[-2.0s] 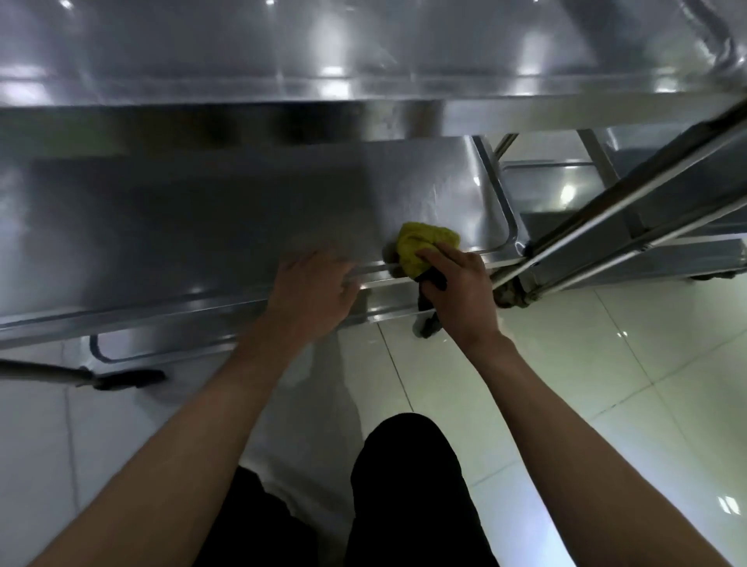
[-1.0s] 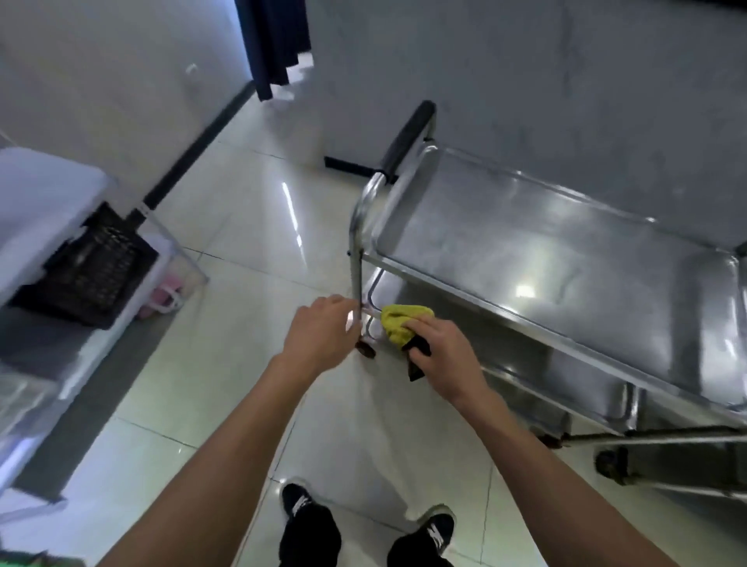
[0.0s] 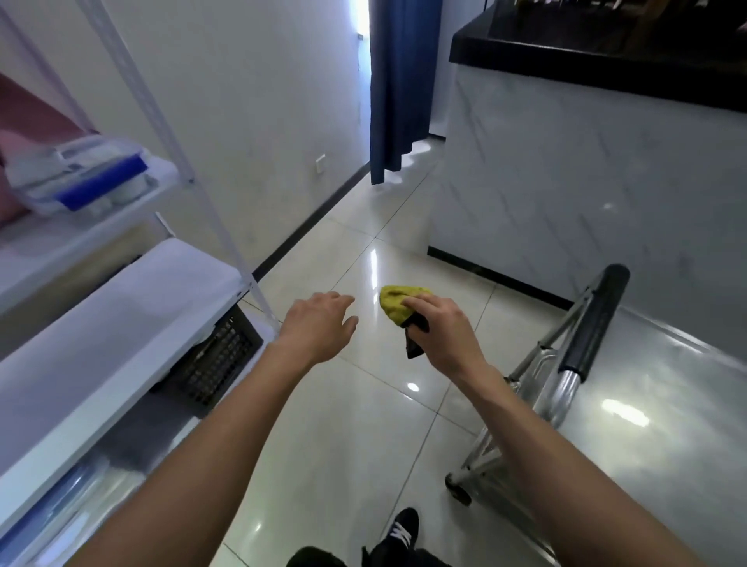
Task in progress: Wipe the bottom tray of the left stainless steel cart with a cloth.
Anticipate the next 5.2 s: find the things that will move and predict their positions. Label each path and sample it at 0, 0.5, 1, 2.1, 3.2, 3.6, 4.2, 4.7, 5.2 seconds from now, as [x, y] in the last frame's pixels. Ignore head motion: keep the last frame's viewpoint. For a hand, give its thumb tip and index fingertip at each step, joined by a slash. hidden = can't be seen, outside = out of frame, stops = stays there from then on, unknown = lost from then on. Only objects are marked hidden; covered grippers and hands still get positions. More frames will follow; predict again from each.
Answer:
yellow and black cloth: [403, 307] [417, 211] [507, 173] [717, 189] outside outside outside outside outside
left hand: [355, 314]/[349, 297] [380, 217]/[375, 211] [468, 165]/[465, 167] [702, 160]/[707, 165] outside outside outside outside outside
right hand: [411, 327]/[404, 301] [424, 228]/[418, 210] [506, 184]/[509, 172] [705, 195]/[721, 190] outside outside outside outside outside

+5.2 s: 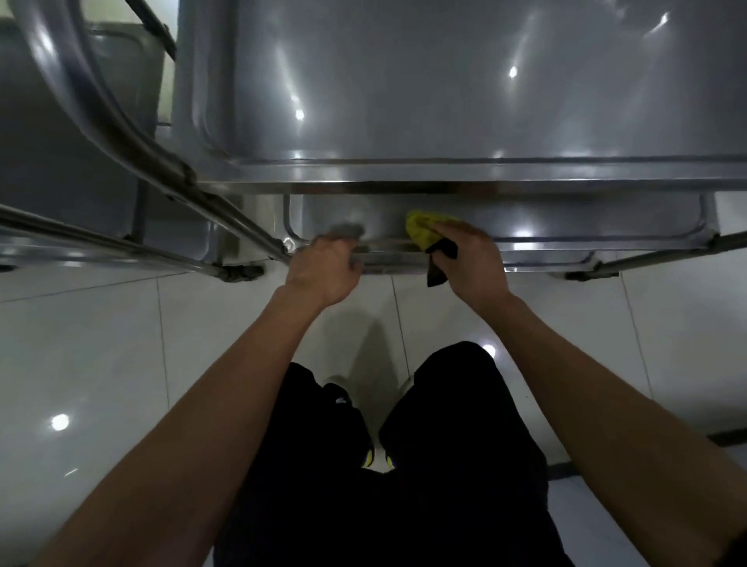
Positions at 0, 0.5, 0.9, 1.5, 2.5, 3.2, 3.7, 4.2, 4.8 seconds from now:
yellow and black cloth: [428, 235] [420, 217] [419, 214] [402, 218] [302, 213] [402, 206] [494, 197] [449, 184] [330, 164]
left hand: [357, 259]/[356, 240] [359, 235]/[355, 234] [359, 236]/[355, 233] [343, 243]/[330, 237] [307, 264]/[309, 252] [379, 241]/[378, 232] [436, 225]/[433, 221] [395, 228]/[400, 206] [337, 229]/[327, 212]
right hand: [433, 253]/[428, 224] [420, 220]/[420, 219] [414, 225]/[419, 198] [405, 226]/[404, 196] [304, 217]/[288, 202] [409, 211]/[399, 190] [499, 204]/[498, 182] [448, 197]/[446, 169] [331, 173]/[319, 150]

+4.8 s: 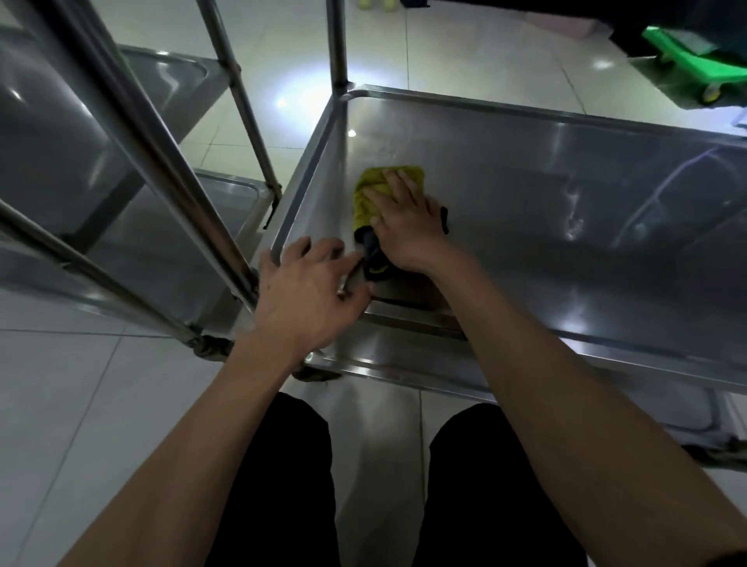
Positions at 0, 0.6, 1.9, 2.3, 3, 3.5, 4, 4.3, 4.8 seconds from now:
yellow and black cloth: [377, 206] [317, 189] [581, 223] [483, 197] [297, 163] [421, 208] [521, 259] [533, 265] [531, 261]
left hand: [369, 282]/[359, 259] [354, 286]/[325, 261] [452, 256]/[447, 242] [383, 248]/[367, 232] [339, 248]/[314, 242] [345, 251]/[347, 234] [482, 285]/[469, 281] [483, 285]/[471, 274] [496, 290]/[493, 280]
right hand: [377, 215]/[367, 188] [316, 198]/[307, 172] [586, 224]/[580, 197] [482, 203]/[478, 175] [296, 171]/[283, 153] [425, 215]/[415, 193] [528, 272]/[516, 247] [541, 276]/[528, 252] [540, 274]/[530, 252]

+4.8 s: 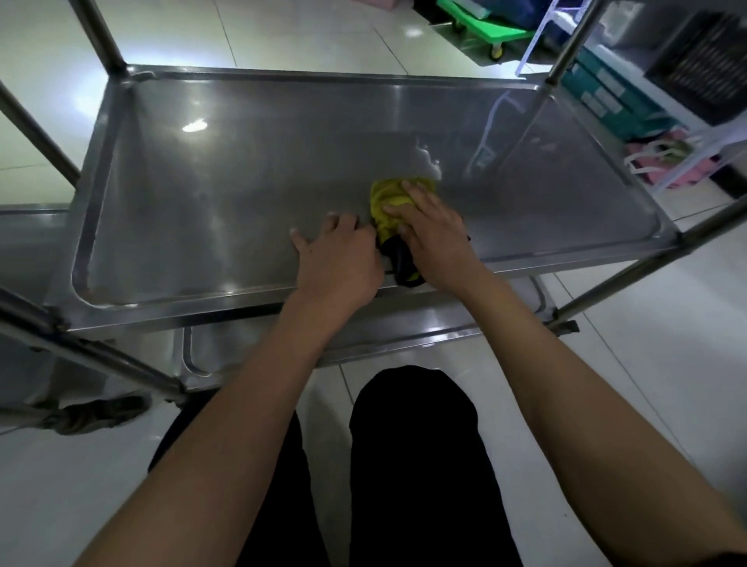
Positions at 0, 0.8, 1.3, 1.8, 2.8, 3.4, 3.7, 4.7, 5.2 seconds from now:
yellow and black cloth: [393, 216] [391, 216] [501, 216] [607, 201] [634, 197] [429, 175] [409, 175] [593, 156] [511, 152]
left hand: [371, 250]/[366, 242] [366, 247]/[363, 237] [494, 233]/[477, 219] [603, 234]/[586, 235] [529, 220]/[522, 208] [438, 231]/[431, 224] [425, 234]/[416, 221] [553, 210]/[541, 208] [458, 218]/[437, 209]
right hand: [403, 225]/[391, 209] [399, 222]/[387, 206] [510, 227]/[492, 207] [620, 219]/[600, 191] [643, 217]/[626, 180] [433, 205]/[410, 168] [416, 198]/[394, 167] [598, 165]/[585, 146] [516, 158]/[497, 140]

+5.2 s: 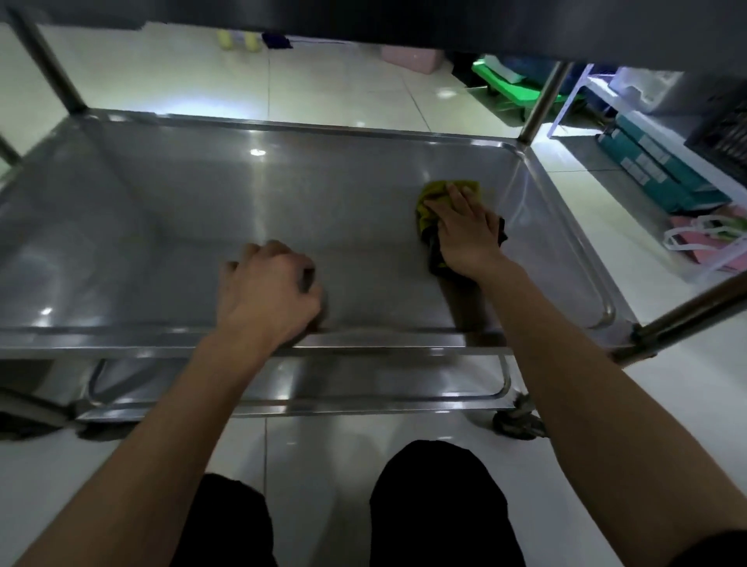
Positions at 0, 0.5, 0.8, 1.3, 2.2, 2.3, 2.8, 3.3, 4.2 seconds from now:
yellow and black cloth: [440, 215] [276, 200] [332, 201] [500, 213] [561, 285] [554, 289] [511, 310] [353, 363] [278, 348]
three-tier stainless steel cart: [292, 228] [292, 228] [292, 228] [292, 228] [304, 215] [304, 209] [327, 193] [344, 258] [344, 258]
left hand: [319, 282]/[311, 269] [294, 285]/[289, 265] [307, 288]/[300, 270] [397, 294]/[382, 286] [438, 321]/[445, 316] [443, 316]/[448, 311] [426, 303]/[436, 283] [285, 372]/[294, 353] [190, 402]/[187, 380]
right hand: [443, 222]/[427, 201] [287, 210]/[264, 191] [342, 208]/[322, 189] [509, 215]/[499, 199] [548, 309]/[551, 279] [542, 320]/[548, 282] [516, 345]/[508, 312] [369, 388]/[349, 357] [285, 359]/[283, 338]

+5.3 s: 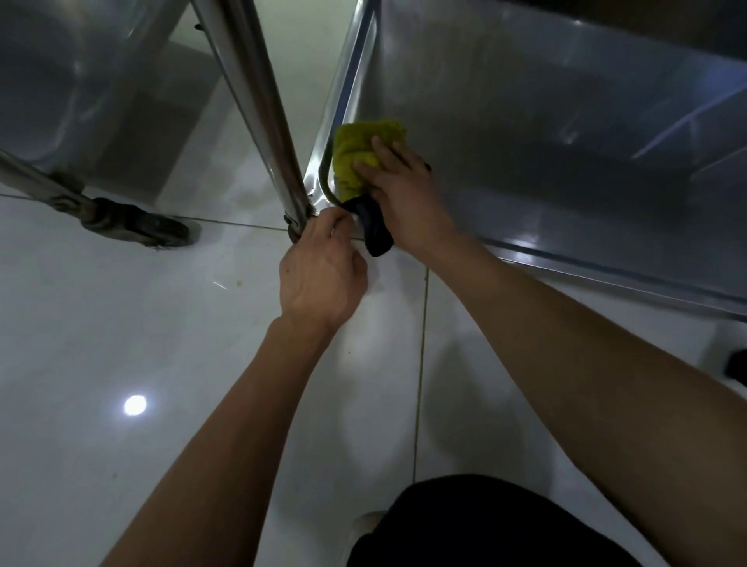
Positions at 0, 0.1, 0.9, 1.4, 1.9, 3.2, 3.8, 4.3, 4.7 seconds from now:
yellow and black cloth: [362, 167] [399, 175] [660, 260] [601, 232] [391, 156] [633, 264] [663, 272] outside outside
left hand: [351, 253]/[347, 222] [360, 254]/[348, 224] [501, 305]/[503, 282] [415, 264]/[395, 247] [414, 259]/[397, 235] [541, 306]/[522, 284] [637, 317]/[606, 298] [728, 333]/[712, 307] [714, 348]/[712, 317]
right hand: [371, 184]/[359, 157] [407, 197]/[391, 169] [674, 281]/[660, 251] [609, 248]/[603, 218] [396, 179]/[375, 151] [645, 291]/[628, 258] [671, 300]/[654, 264] outside outside

